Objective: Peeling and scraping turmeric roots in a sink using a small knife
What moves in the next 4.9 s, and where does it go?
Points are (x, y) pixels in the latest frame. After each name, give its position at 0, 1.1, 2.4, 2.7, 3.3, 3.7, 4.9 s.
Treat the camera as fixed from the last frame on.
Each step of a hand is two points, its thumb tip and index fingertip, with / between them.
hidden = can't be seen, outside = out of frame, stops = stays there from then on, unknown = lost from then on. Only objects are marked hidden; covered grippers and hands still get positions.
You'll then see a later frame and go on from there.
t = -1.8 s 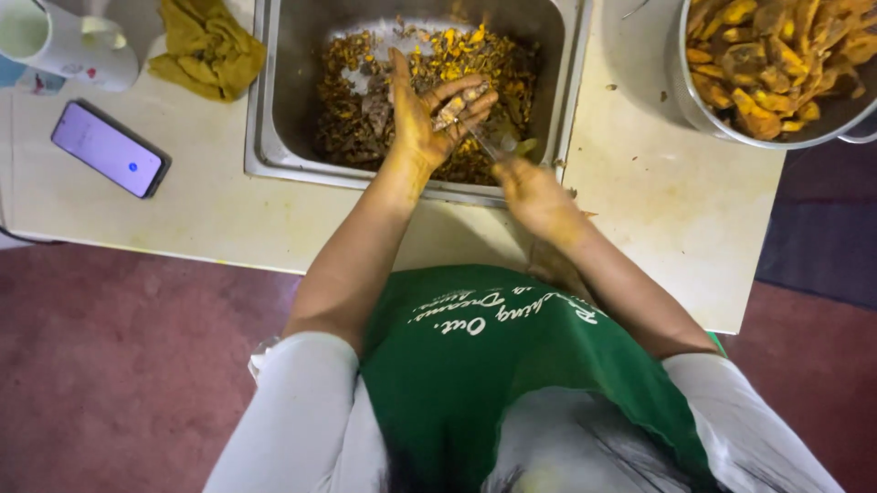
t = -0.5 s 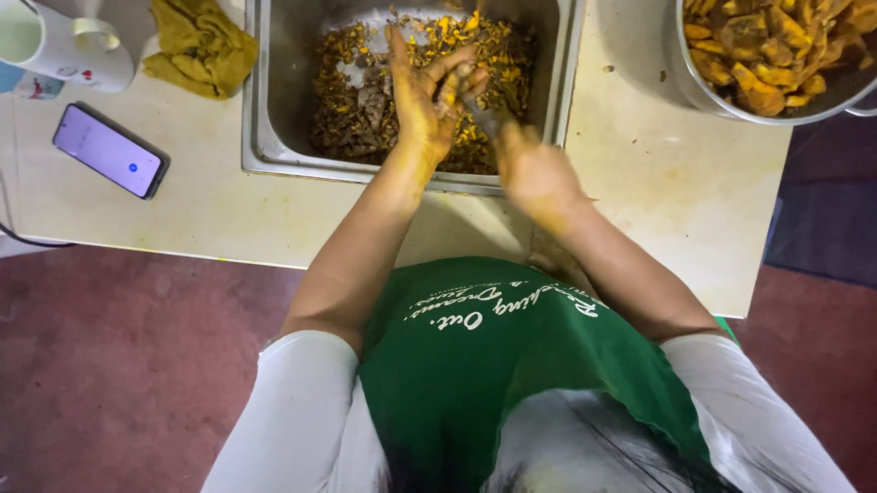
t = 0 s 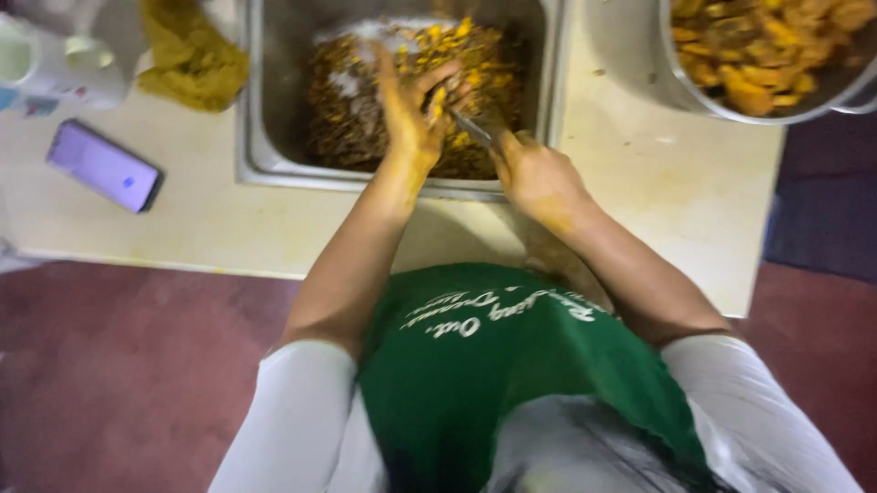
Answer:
small metal knife: (480, 134) (473, 148) (481, 109) (487, 119) (505, 111) (497, 118) (463, 124)
turmeric root: (438, 101) (445, 104) (451, 113) (444, 105) (485, 107) (473, 126) (441, 111)
left hand: (373, 54)/(460, 67) (387, 55)/(467, 67) (385, 62)/(471, 72) (387, 63)/(435, 66) (468, 75)/(499, 87) (459, 79)/(495, 90) (387, 52)/(467, 78)
right hand: (497, 158)/(503, 153) (487, 155)/(489, 165) (486, 138)/(479, 138) (486, 138)/(495, 137) (507, 129)/(513, 128) (504, 136)/(513, 122) (451, 143)/(471, 152)

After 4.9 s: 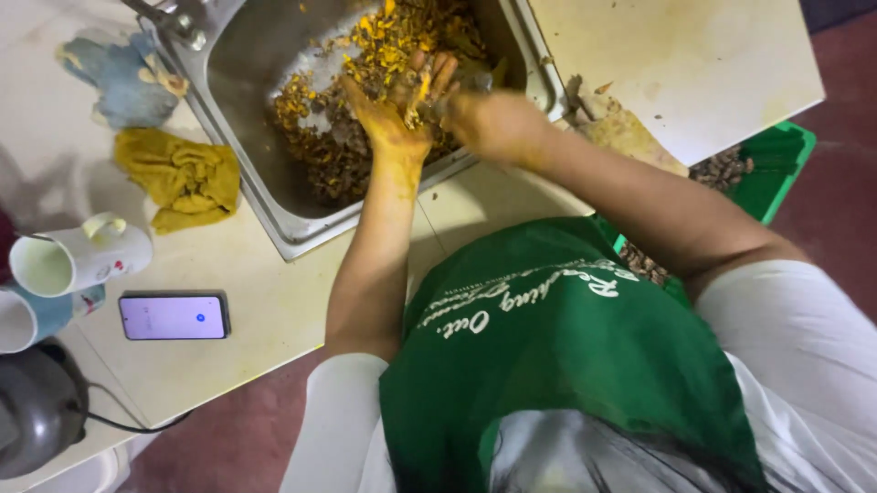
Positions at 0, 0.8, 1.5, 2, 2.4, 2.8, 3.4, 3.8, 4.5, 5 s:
small metal knife: (449, 93) (440, 64) (449, 66) (449, 68) (454, 72) (442, 77) (449, 91) (440, 72) (444, 69) (453, 100)
turmeric root: (419, 96) (422, 79) (425, 90) (423, 87) (419, 90) (422, 76) (420, 87) (426, 91) (421, 84) (431, 88)
left hand: (342, 74)/(424, 51) (356, 54)/(432, 32) (414, 57)/(431, 35) (417, 56)/(434, 33) (404, 67)/(421, 43) (409, 57)/(422, 36) (408, 65)/(429, 39) (405, 53)/(421, 28) (413, 57)/(429, 32) (421, 65)/(430, 50)
right hand: (449, 117)/(470, 115) (452, 79)/(468, 84) (460, 87)/(474, 92) (470, 95)/(473, 103) (462, 89)/(474, 89) (455, 99)/(471, 104) (457, 105)/(479, 123) (449, 88)/(458, 84) (456, 90)/(484, 103) (468, 111)/(486, 117)

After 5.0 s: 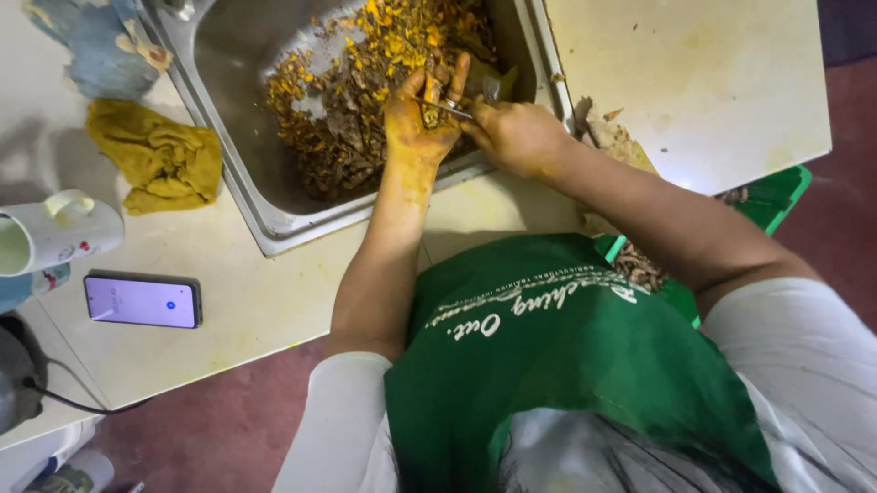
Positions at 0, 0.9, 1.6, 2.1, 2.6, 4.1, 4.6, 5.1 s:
small metal knife: (454, 111) (450, 136) (447, 125) (443, 122) (448, 86) (432, 119) (433, 116) (468, 69)
turmeric root: (432, 93) (429, 101) (423, 89) (425, 74) (422, 63) (435, 71) (427, 74) (409, 73)
left hand: (424, 68)/(435, 53) (432, 67)/(450, 47) (351, 41)/(447, 28) (346, 32)/(443, 16) (340, 15)/outside (345, 28)/(463, 28) (342, 52)/(442, 38) (388, 48)/(398, 10)
right hand: (468, 125)/(486, 131) (460, 153)/(481, 159) (454, 138)/(479, 152) (451, 144)/(472, 146) (444, 102)/(465, 121) (433, 131)/(449, 144) (437, 134)/(455, 151) (461, 92)/(471, 80)

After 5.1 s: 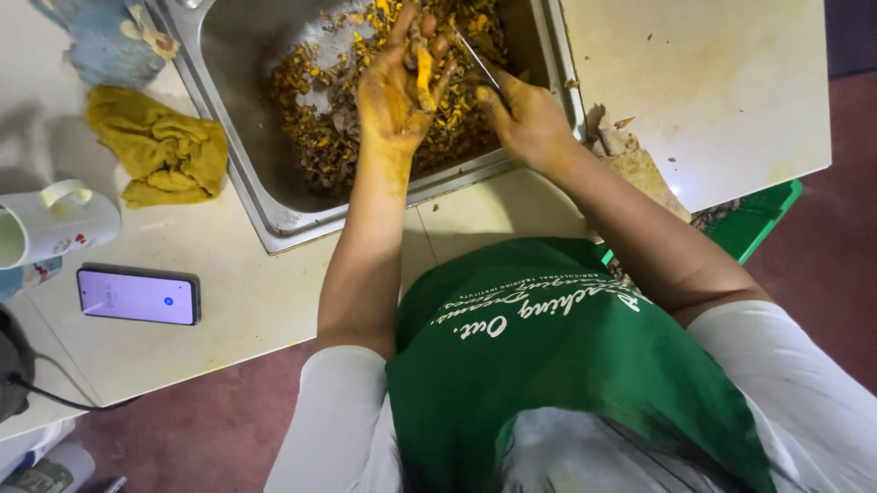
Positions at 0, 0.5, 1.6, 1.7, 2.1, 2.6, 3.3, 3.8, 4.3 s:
small metal knife: (484, 70) (495, 61) (450, 123) (445, 127) (464, 82) (428, 113) (440, 115) (467, 70) (484, 67)
turmeric root: (423, 71) (452, 95) (426, 130) (431, 137) (446, 140) (430, 135) (421, 122) (440, 135) (448, 135)
left hand: (404, 44)/(415, 5) (434, 96)/(422, 68) (438, 130)/(445, 127) (439, 138)/(449, 128) (451, 148)/(451, 126) (430, 142)/(431, 125) (423, 132)/(414, 119) (436, 152)/(433, 127) (456, 140)/(452, 134)
right hand: (476, 93)/(486, 81) (465, 93)/(476, 83) (470, 125)/(466, 77) (462, 149)/(457, 88) (472, 95)/(472, 63) (441, 120)/(434, 97) (454, 130)/(464, 119) (474, 83)/(491, 85) (495, 74)/(501, 73)

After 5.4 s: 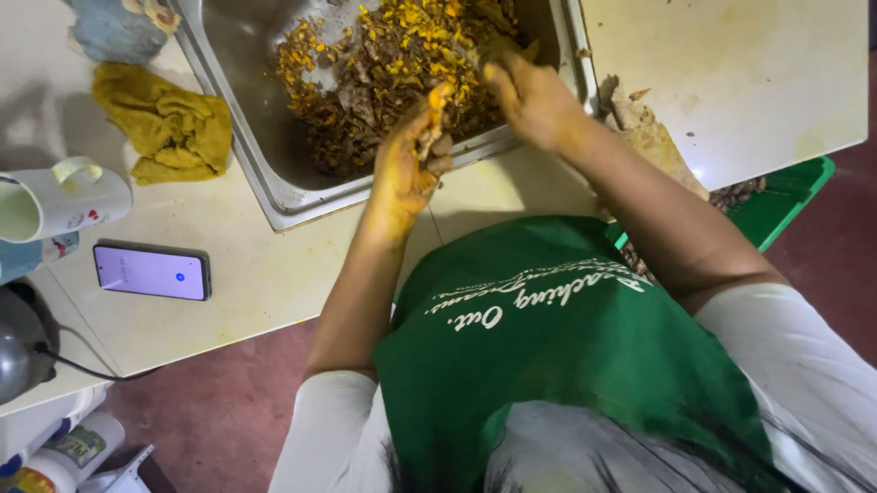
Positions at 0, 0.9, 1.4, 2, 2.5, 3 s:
small metal knife: (480, 58) (484, 79) (443, 124) (489, 46) (457, 106) (452, 110)
turmeric root: (434, 118) (423, 112) (417, 111) (443, 119) (435, 122) (433, 110)
left hand: (428, 109)/(442, 90) (411, 93)/(436, 85) (398, 85)/(432, 81) (418, 94)/(456, 94) (442, 125)/(447, 96) (442, 131)/(435, 105)
right hand: (483, 70)/(492, 84) (480, 87)/(490, 99) (458, 137)/(469, 126) (497, 60)/(516, 55) (466, 115)/(482, 115) (467, 118)/(487, 129)

